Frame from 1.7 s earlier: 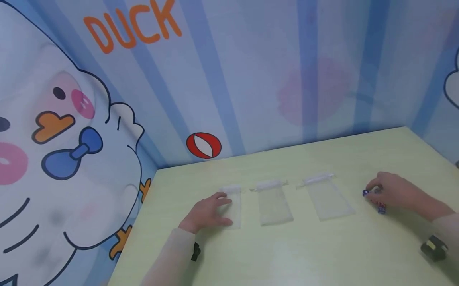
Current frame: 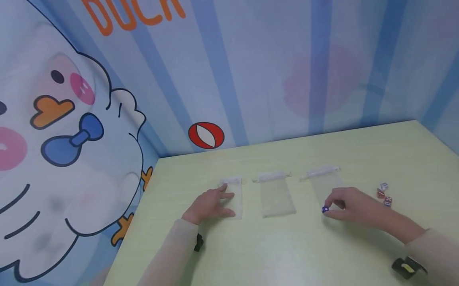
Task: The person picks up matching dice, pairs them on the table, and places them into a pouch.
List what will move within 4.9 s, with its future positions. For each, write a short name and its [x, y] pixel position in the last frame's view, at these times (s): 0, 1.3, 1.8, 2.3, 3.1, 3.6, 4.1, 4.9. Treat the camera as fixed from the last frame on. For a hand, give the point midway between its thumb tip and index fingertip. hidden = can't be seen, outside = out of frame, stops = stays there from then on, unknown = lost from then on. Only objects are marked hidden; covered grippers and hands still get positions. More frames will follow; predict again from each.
blue die: [326, 210] [298, 230] stops
blue die: [387, 203] [387, 203] [387, 203] [387, 204] [388, 205] [387, 204] [386, 204] [367, 198]
right hand: [317, 207] [292, 225] [297, 206] [355, 185] [376, 200] [374, 200] [374, 200] [357, 196]

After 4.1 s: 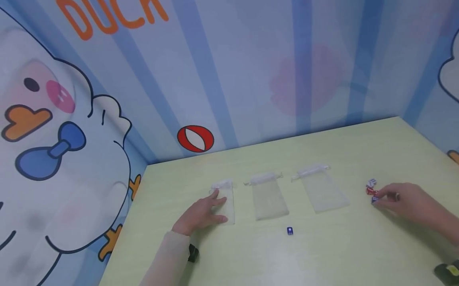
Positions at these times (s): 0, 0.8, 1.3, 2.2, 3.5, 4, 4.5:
blue die: [375, 199] [357, 195] [338, 199] [304, 221] [295, 230] stops
right hand: [364, 196] [347, 193] [329, 197] [298, 215] [291, 223] [296, 220] [299, 217]

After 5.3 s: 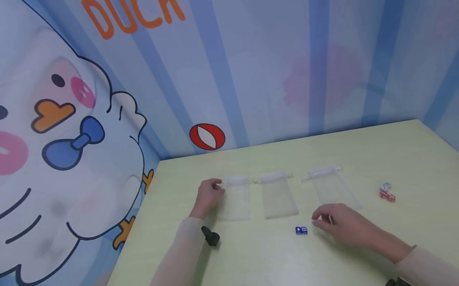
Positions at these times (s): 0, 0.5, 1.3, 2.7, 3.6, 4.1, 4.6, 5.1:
sheer white drawstring pouch: [235, 198] [235, 195] [257, 215] [263, 216] stops
left hand: [223, 182] [223, 180] [240, 204] [248, 203] [244, 204] unknown
right hand: [306, 215] [294, 208] [268, 205] [273, 210] [273, 209] [270, 208] [284, 215] [294, 224]

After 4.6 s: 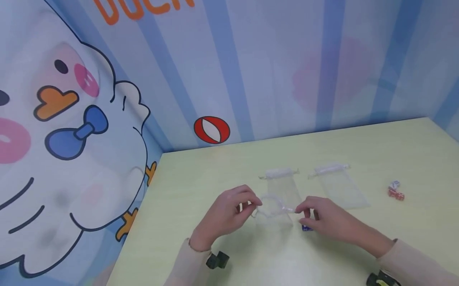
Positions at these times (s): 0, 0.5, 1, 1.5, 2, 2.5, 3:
blue die: [309, 228] [310, 226] [308, 218] [284, 196] [271, 199] [288, 223] [282, 224]
right hand: [291, 212] [300, 221] [299, 213] [279, 194] [267, 196] [277, 192] [289, 189]

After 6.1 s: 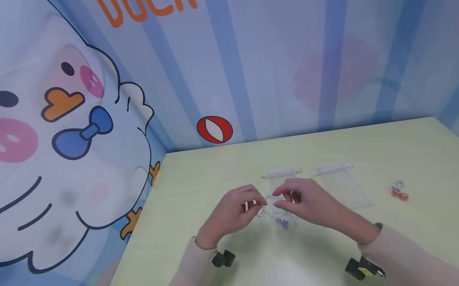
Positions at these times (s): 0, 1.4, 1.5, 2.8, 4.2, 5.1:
sheer white drawstring pouch: [278, 214] [277, 215] [276, 215] [276, 216] [303, 234] [286, 226]
left hand: [261, 201] [252, 205] [251, 204] [233, 208] [290, 222] [271, 207]
right hand: [271, 197] [291, 206] [292, 205] [309, 198] [298, 202] [301, 190]

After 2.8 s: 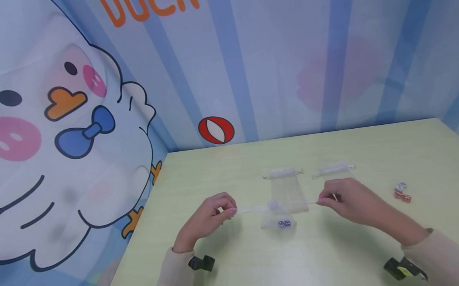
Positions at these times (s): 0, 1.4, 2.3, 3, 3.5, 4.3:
sheer white drawstring pouch: [278, 217] [304, 235] [287, 226] [243, 197] [244, 196] hidden
left hand: [234, 208] [292, 222] [272, 207] [238, 181] [238, 178] [258, 169]
right hand: [311, 199] [300, 203] [302, 191] [321, 191] [348, 189] [390, 187]

